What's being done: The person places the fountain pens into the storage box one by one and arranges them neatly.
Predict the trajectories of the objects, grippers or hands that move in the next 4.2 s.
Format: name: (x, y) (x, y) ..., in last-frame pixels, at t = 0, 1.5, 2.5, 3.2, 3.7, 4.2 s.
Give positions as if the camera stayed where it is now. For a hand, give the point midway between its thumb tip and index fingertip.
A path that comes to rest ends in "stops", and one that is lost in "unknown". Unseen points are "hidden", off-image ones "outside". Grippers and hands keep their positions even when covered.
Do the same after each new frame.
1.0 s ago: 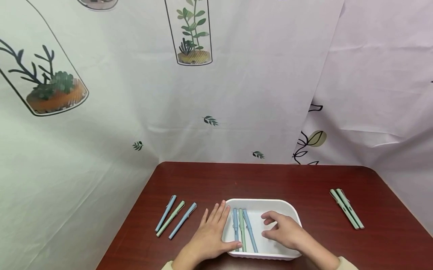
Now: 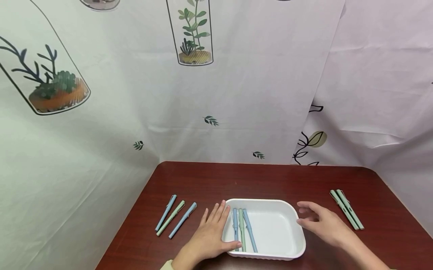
light green fountain pen: (344, 209) (344, 209) (344, 209) (342, 208) (338, 207) (334, 206)
right hand: (296, 215) (327, 209) (339, 209) (342, 211) unknown

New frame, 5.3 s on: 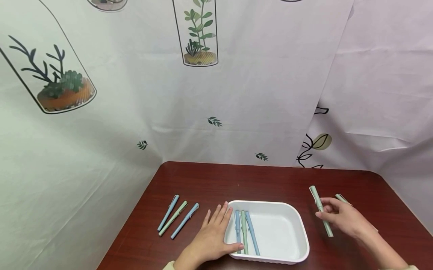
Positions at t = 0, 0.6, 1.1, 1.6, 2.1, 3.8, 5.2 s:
light green fountain pen: (321, 211) (316, 213) (312, 215) (306, 218) (300, 223) (279, 229) (268, 233)
right hand: (317, 210) (312, 212) (307, 214) (301, 217) (294, 222) (273, 230) (263, 236)

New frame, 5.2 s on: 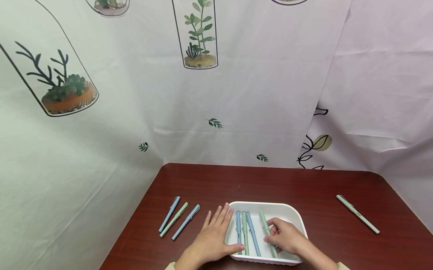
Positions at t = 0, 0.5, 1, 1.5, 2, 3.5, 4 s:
right hand: (264, 236) (261, 237) (259, 239) (257, 240) (257, 240) (304, 211) (322, 207)

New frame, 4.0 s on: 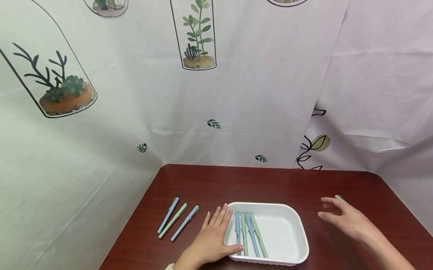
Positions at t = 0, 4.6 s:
right hand: (320, 207) (345, 204)

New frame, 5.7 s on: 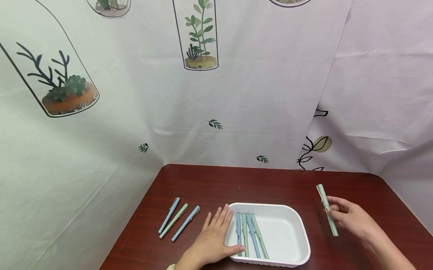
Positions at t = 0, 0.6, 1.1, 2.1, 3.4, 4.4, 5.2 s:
light green fountain pen: (327, 210) (318, 215) (312, 219) (300, 222) (287, 227) (277, 230) (270, 234)
right hand: (328, 207) (317, 212) (311, 216) (298, 220) (285, 224) (274, 229) (267, 233)

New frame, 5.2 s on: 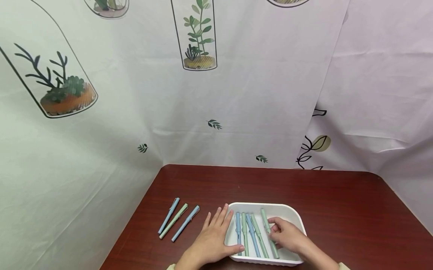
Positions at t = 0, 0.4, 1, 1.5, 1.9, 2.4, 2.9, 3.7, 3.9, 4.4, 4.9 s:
right hand: (267, 233) (265, 235) (264, 237) (264, 238) (266, 235) (282, 227) (287, 234) (287, 240) stops

